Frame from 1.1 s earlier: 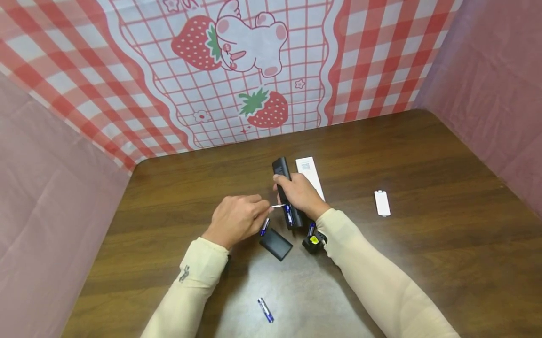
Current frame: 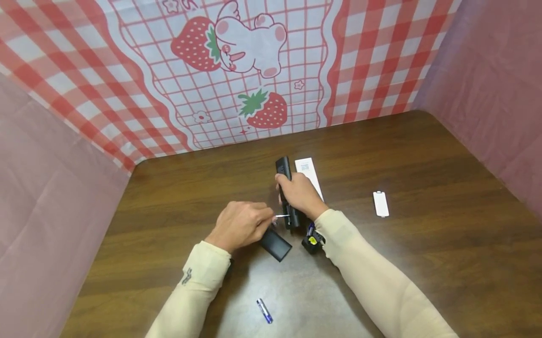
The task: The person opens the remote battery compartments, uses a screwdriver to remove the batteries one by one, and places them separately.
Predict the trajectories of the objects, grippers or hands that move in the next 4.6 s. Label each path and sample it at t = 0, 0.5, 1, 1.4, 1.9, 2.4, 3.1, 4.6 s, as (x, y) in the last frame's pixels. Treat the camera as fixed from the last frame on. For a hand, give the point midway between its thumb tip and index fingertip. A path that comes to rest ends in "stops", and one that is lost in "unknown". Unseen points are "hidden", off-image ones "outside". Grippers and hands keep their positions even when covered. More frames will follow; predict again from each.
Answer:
yellow-handled screwdriver: (268, 218) (267, 218) (265, 217) (262, 217) (258, 219) (251, 219) (230, 211) (195, 213)
left hand: (274, 219) (274, 219) (273, 218) (272, 217) (265, 220) (258, 219) (240, 209) (209, 207)

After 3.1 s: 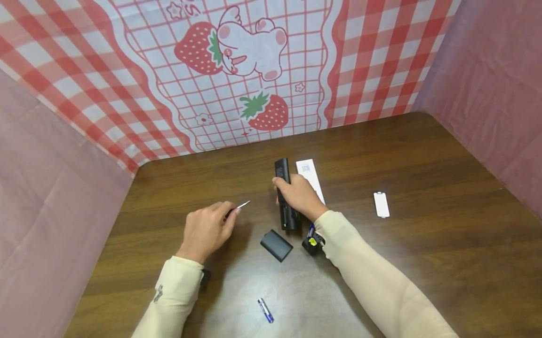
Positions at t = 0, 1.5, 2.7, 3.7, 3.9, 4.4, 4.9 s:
yellow-handled screwdriver: (232, 211) (198, 214) (194, 222) (195, 224) (192, 228) (189, 227) (186, 225)
left hand: (242, 210) (211, 208) (208, 208) (207, 203) (209, 201) (220, 203) (235, 204)

